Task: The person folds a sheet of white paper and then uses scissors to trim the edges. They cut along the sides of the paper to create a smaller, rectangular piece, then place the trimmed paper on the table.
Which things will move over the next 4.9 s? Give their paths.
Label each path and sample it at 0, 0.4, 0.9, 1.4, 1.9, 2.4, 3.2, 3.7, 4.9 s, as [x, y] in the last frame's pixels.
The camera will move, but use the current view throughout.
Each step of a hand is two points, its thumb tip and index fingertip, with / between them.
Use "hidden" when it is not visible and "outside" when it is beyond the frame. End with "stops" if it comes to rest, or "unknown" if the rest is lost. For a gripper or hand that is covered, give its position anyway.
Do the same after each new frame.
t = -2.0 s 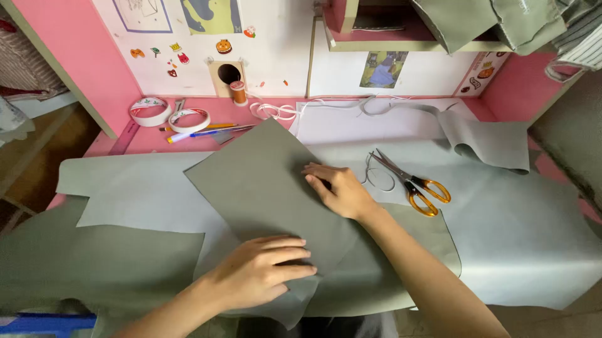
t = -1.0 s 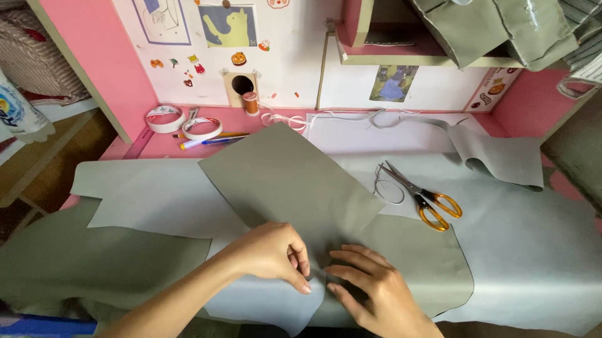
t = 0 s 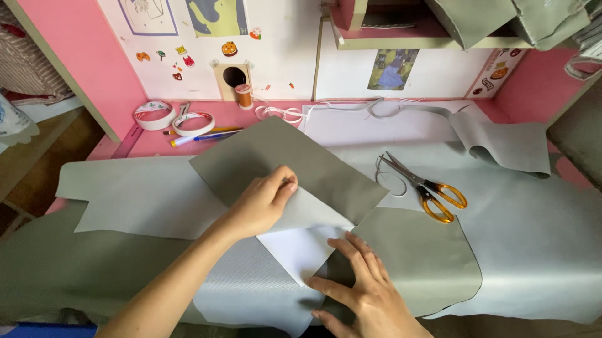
grey-green rectangular leather piece: [292, 169] [295, 164] [283, 164] [275, 171] [308, 196] [324, 227] [297, 200] [297, 200] [200, 196]
white paper sheet: [301, 252] [301, 252] [301, 252] [301, 252] [301, 252] hidden hidden hidden [333, 206]
left hand: [292, 185]/[290, 192] [276, 138]/[280, 144] [294, 189]/[290, 197] [295, 197]/[288, 208] [299, 166]/[304, 148] [318, 192]/[322, 169] [339, 245]/[342, 207] [337, 309]/[360, 278] [337, 172]/[338, 159]
right hand: [312, 311]/[307, 280] [316, 315]/[309, 282] [363, 253]/[356, 261] [383, 273]/[372, 254] [353, 249]/[359, 251] [282, 193]/[303, 151] [338, 233]/[353, 195] [343, 232]/[350, 196] [358, 226]/[371, 235]

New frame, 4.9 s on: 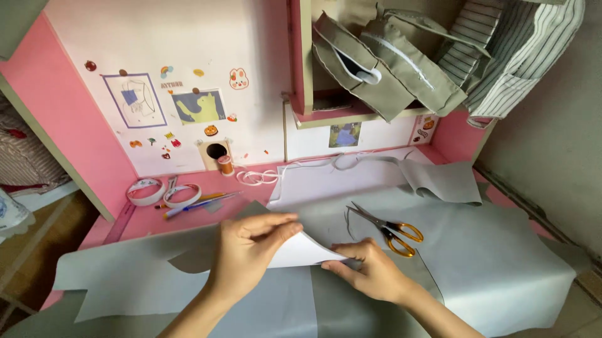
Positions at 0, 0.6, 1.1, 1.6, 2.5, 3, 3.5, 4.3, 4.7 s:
white paper sheet: [299, 252] [251, 179] [258, 182] [215, 166] [271, 218] [271, 218] [271, 223] [285, 234] [262, 190]
thin grey leather strip: hidden [354, 222] [341, 221] [315, 201] hidden hidden hidden hidden [334, 214]
left hand: [297, 227]/[297, 218] [181, 180]/[180, 177] [221, 211]/[213, 194] [182, 189]/[174, 183] [201, 203]/[208, 197] [201, 200]/[205, 194] [216, 215]/[216, 203] [240, 231]/[243, 216] [219, 207]/[214, 195]
right hand: [322, 264]/[334, 271] [335, 179]/[330, 183] [322, 180]/[321, 180] [309, 221]/[303, 215] [324, 208]/[322, 195] [321, 200]/[319, 193] [326, 191]/[323, 192] [344, 172]/[358, 188] [358, 186]/[348, 192]

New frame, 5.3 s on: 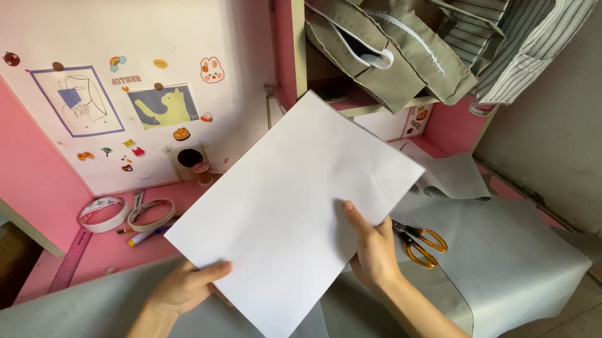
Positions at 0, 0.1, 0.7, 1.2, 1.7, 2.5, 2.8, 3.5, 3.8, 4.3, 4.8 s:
grey-green rectangular leather piece: hidden hidden hidden [127, 110] [100, 102] [206, 131] [163, 142] [51, 79] [52, 83] [49, 83] [45, 86]
white paper sheet: [290, 214] [290, 221] [273, 247] [196, 190] [178, 184] [244, 214] [220, 206] [144, 162] stops
orange-handled scissors: [411, 237] [411, 237] [411, 237] [405, 236] [420, 236] [327, 203] [335, 198] [310, 220] stops
left hand: [230, 266]/[237, 241] [140, 244]/[209, 232] [242, 250]/[245, 237] [188, 227]/[178, 209] [176, 221]/[168, 201] [224, 248]/[225, 236] [203, 236]/[196, 215] [162, 219]/[156, 208] [164, 221]/[157, 207] [164, 221]/[158, 214] [163, 222]/[154, 209]
right hand: [345, 204]/[349, 193] [342, 202]/[353, 191] [387, 212]/[380, 208] [411, 255]/[421, 255] [428, 253]/[427, 242] [314, 224]/[314, 199] [317, 227]/[315, 206] [310, 244]/[296, 228] stops

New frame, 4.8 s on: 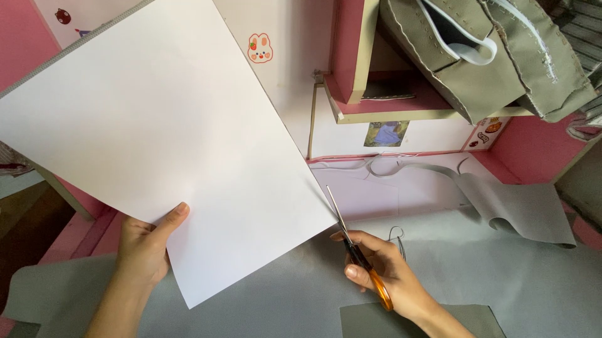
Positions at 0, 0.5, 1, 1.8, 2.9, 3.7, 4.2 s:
grey-green rectangular leather piece: [80, 44] [67, 48] [67, 44] [70, 42] [102, 58] [109, 56] [151, 62]
white paper sheet: [177, 141] [173, 143] [170, 142] [172, 140] [190, 156] [191, 156] [212, 167]
orange-handled scissors: [354, 250] [351, 250] [351, 250] [352, 251] [354, 251] [355, 254] [365, 261]
left hand: [185, 209]/[178, 194] [182, 206]/[176, 192] [180, 206]/[171, 190] [181, 206]/[172, 189] [197, 213]/[192, 208] [198, 212]/[195, 204] [213, 218]/[210, 216]
right hand: [345, 270]/[331, 240] [338, 269]/[331, 241] [335, 269]/[330, 244] [335, 270]/[332, 251] [336, 265]/[332, 244] [336, 264]/[334, 255] [341, 262]/[335, 241]

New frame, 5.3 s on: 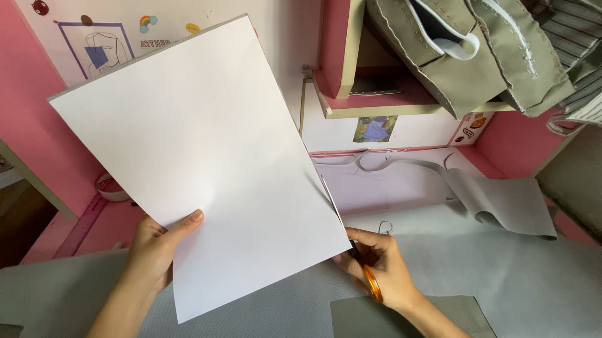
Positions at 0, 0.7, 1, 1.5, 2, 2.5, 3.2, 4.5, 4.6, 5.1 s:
grey-green rectangular leather piece: [149, 54] [144, 55] [144, 54] [175, 63] [174, 63] [192, 68] [203, 71] [219, 81] stops
white paper sheet: [207, 167] [203, 166] [204, 165] [226, 178] [225, 177] [238, 184] [242, 189] [251, 198] stops
orange-handled scissors: [356, 252] [355, 257] [356, 259] [365, 273] [363, 273] [359, 247] [360, 246] [357, 235] stops
left hand: [201, 215]/[199, 214] [200, 216]/[198, 210] [201, 215]/[192, 229] [212, 224]/[211, 211] [211, 223]/[211, 214] [215, 224]/[219, 211] [217, 227]/[219, 216] [223, 230]/[229, 224] stops
right hand: [331, 255]/[323, 242] [334, 256]/[323, 235] [334, 255]/[322, 236] [338, 261]/[327, 230] [352, 263]/[325, 234] [345, 260]/[329, 228] [345, 261]/[331, 226] [349, 258]/[335, 221] [350, 260]/[334, 224] [342, 252]/[330, 222]

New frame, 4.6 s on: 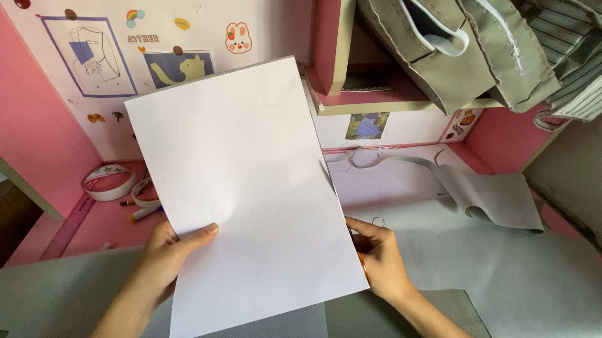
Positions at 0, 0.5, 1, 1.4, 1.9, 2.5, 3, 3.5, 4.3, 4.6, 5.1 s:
grey-green rectangular leather piece: [210, 76] [209, 77] [235, 90] [234, 89] [223, 97] [209, 107] [222, 113] [224, 113] [248, 124] stops
white paper sheet: [243, 197] [244, 198] [258, 208] [258, 208] [263, 211] [253, 221] [260, 226] [260, 226] [271, 237] stops
orange-handled scissors: [352, 233] [351, 232] [352, 221] [352, 222] [362, 255] [355, 243] [337, 190] [332, 176] [344, 183] [342, 184] [345, 188]
left hand: [216, 229]/[222, 222] [214, 229]/[219, 221] [226, 237]/[231, 232] [226, 236]/[231, 231] [222, 241]/[217, 219] [217, 229]/[216, 216] [224, 233]/[226, 220] [223, 231]/[225, 222] [234, 241]/[237, 230] stops
right hand: [345, 257]/[329, 221] [336, 250]/[325, 220] [347, 250]/[333, 214] [341, 247]/[333, 214] [344, 250]/[334, 214] [334, 254]/[323, 219] [340, 249]/[326, 216] [338, 247]/[329, 215] [342, 244]/[334, 214] [344, 248]/[334, 212] [346, 248]/[334, 213]

